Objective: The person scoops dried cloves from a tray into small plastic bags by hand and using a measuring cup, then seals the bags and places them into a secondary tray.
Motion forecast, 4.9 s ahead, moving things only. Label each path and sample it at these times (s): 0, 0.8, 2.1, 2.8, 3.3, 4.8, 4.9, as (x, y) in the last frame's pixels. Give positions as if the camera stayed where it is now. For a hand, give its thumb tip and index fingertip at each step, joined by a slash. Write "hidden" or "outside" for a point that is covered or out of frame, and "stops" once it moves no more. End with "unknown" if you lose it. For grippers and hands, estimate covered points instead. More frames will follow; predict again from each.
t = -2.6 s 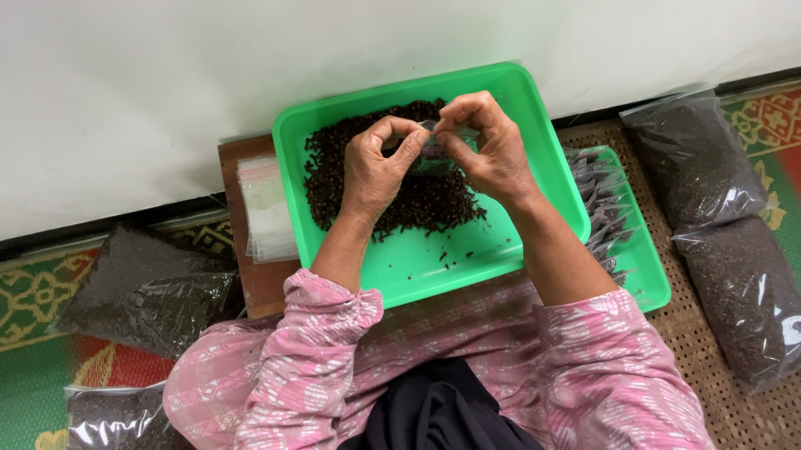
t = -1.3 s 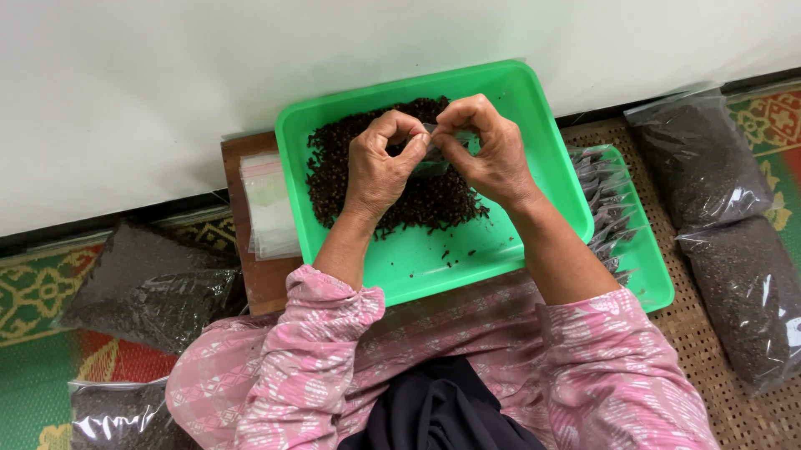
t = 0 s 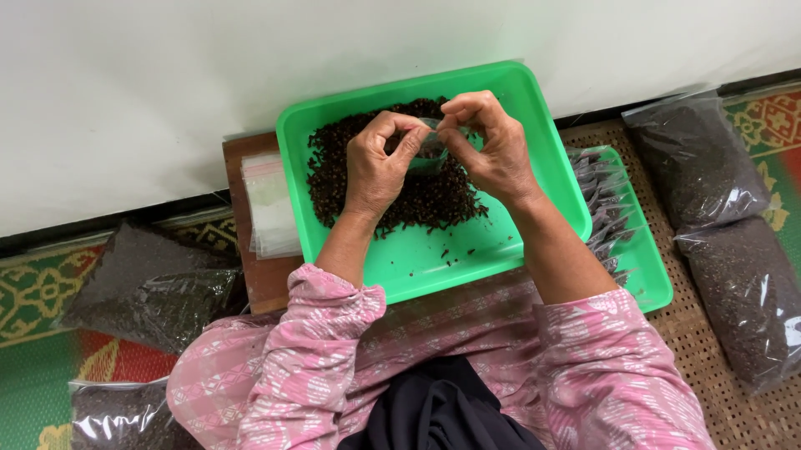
small clear zip bag filled with cloves: (429, 146) (550, 123) hidden hidden hidden hidden hidden
small clear zip bag: hidden hidden hidden hidden hidden (315, 147) (349, 149)
left hand: (424, 128)/(424, 132) (452, 181)/(440, 140) (458, 223)/(453, 172) (368, 238)/(345, 191) (355, 222)/(373, 200) (296, 129)/(294, 125) (330, 121)/(332, 122)
right hand: (440, 130)/(446, 108) (577, 114)/(583, 107) (651, 160)/(643, 145) (389, 224)/(362, 189) (429, 181)/(414, 170) (440, 178)/(437, 170) (440, 167)/(435, 157)

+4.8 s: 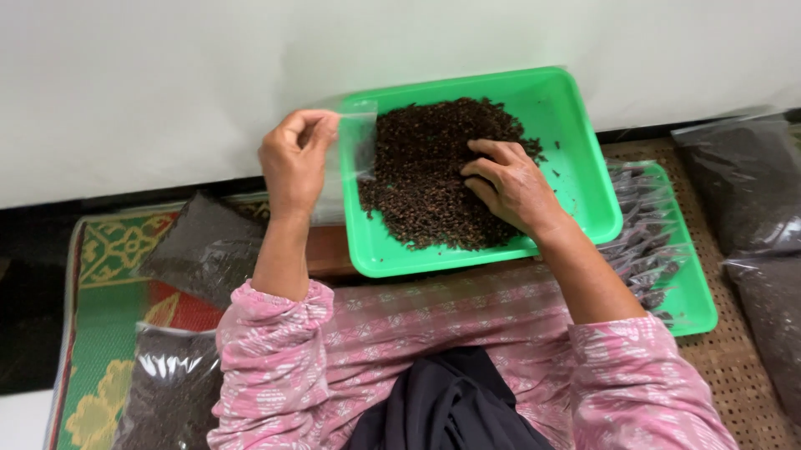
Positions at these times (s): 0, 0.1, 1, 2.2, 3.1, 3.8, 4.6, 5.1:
small clear zip bag: (352, 140) (383, 144) (446, 160) (445, 164) (454, 162) (460, 162) (456, 153) (467, 135)
left hand: (337, 122)/(335, 118) (368, 116)/(369, 117) (447, 120)/(445, 128) (442, 116)/(436, 128) (447, 119)/(469, 102) (440, 126)/(441, 134) (445, 124)/(443, 135) (448, 120)/(444, 133)
right hand: (469, 180)/(466, 172) (470, 169)/(466, 159) (457, 126)/(457, 120) (455, 134)/(464, 130) (459, 130)/(472, 136) (463, 128)/(461, 113) (462, 143)/(471, 140) (472, 148)/(462, 126)

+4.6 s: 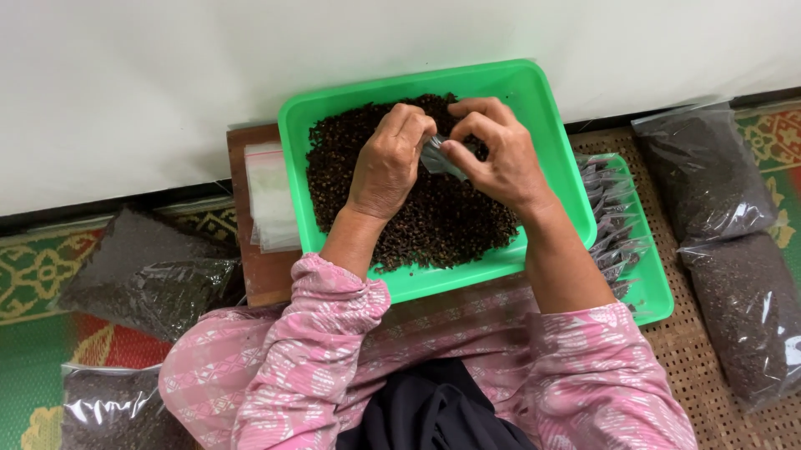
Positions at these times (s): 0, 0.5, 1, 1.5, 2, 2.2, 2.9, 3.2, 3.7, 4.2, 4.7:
small clear zip bag: (439, 156) (451, 138) (453, 155) (457, 158) (460, 150) (460, 149) (453, 147) (457, 145) (454, 111) (467, 110) (460, 108)
left hand: (428, 126)/(427, 138) (431, 122)/(427, 135) (433, 123)/(430, 137) (434, 136)/(436, 149) (447, 148)/(434, 150) (442, 142)/(437, 148) (431, 132)/(436, 143) (432, 133)/(433, 145) (476, 172)/(436, 70) (453, 131)/(441, 129) (434, 110)/(431, 94)
right hand: (445, 145)/(454, 142) (455, 151)/(446, 128) (461, 151)/(447, 147) (471, 157)/(464, 157) (484, 145)/(475, 144) (479, 145)/(468, 147) (481, 144)/(466, 146) (484, 145)/(475, 144) (456, 140)/(449, 131) (478, 127)/(481, 134) (477, 131)/(474, 136)

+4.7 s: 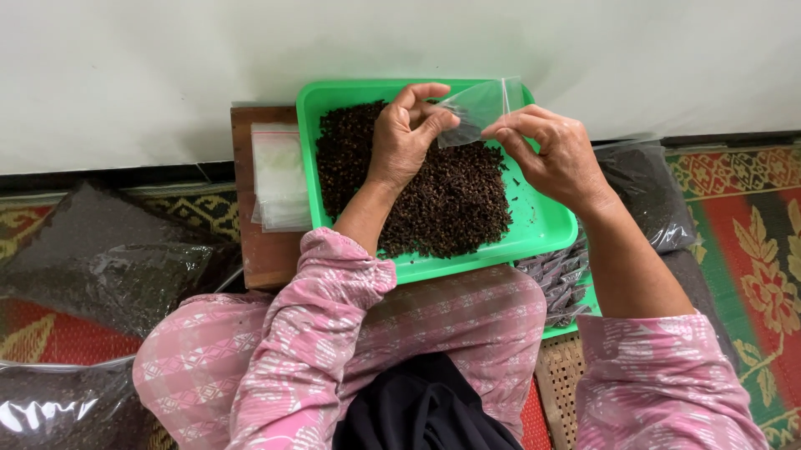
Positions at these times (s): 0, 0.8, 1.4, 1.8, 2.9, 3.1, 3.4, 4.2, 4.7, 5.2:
small clear zip bag: (479, 111) (451, 121) (457, 133) (465, 131) (442, 132) (448, 133) (447, 135) (444, 144) (446, 145) (454, 138)
left hand: (453, 111)/(450, 97) (456, 142)/(449, 121) (473, 158)/(459, 119) (475, 152)/(459, 127) (463, 148)/(434, 132) (461, 151)/(435, 133) (457, 150)/(434, 132) (457, 162)/(443, 136) (461, 166)/(445, 141) (465, 156)/(444, 150)
right hand: (497, 131)/(490, 137) (446, 150)/(451, 147) (468, 153)/(472, 152) (530, 142)/(514, 115) (489, 174)/(482, 165) (494, 130)/(491, 120) (470, 128)/(461, 120) (452, 162)/(460, 158) (454, 163)/(461, 160) (522, 219)/(511, 180)

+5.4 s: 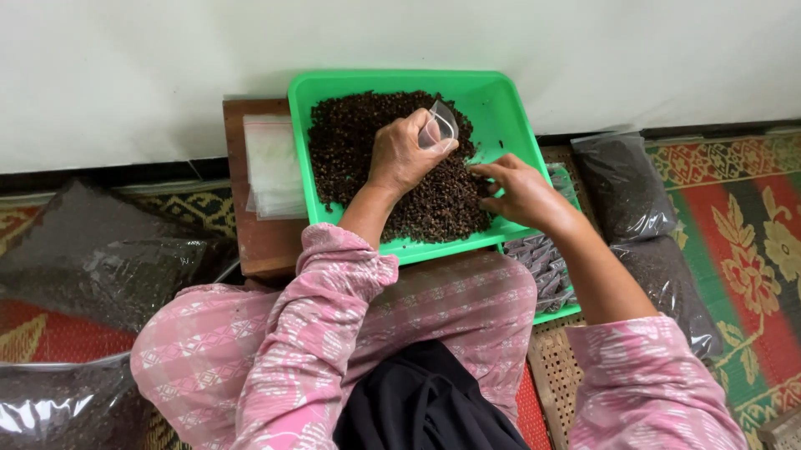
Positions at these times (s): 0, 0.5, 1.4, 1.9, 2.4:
right hand: (486, 209)/(475, 173) (482, 134)/(475, 121) (468, 154)/(455, 120) (473, 167)/(466, 151) (454, 139)/(436, 119)

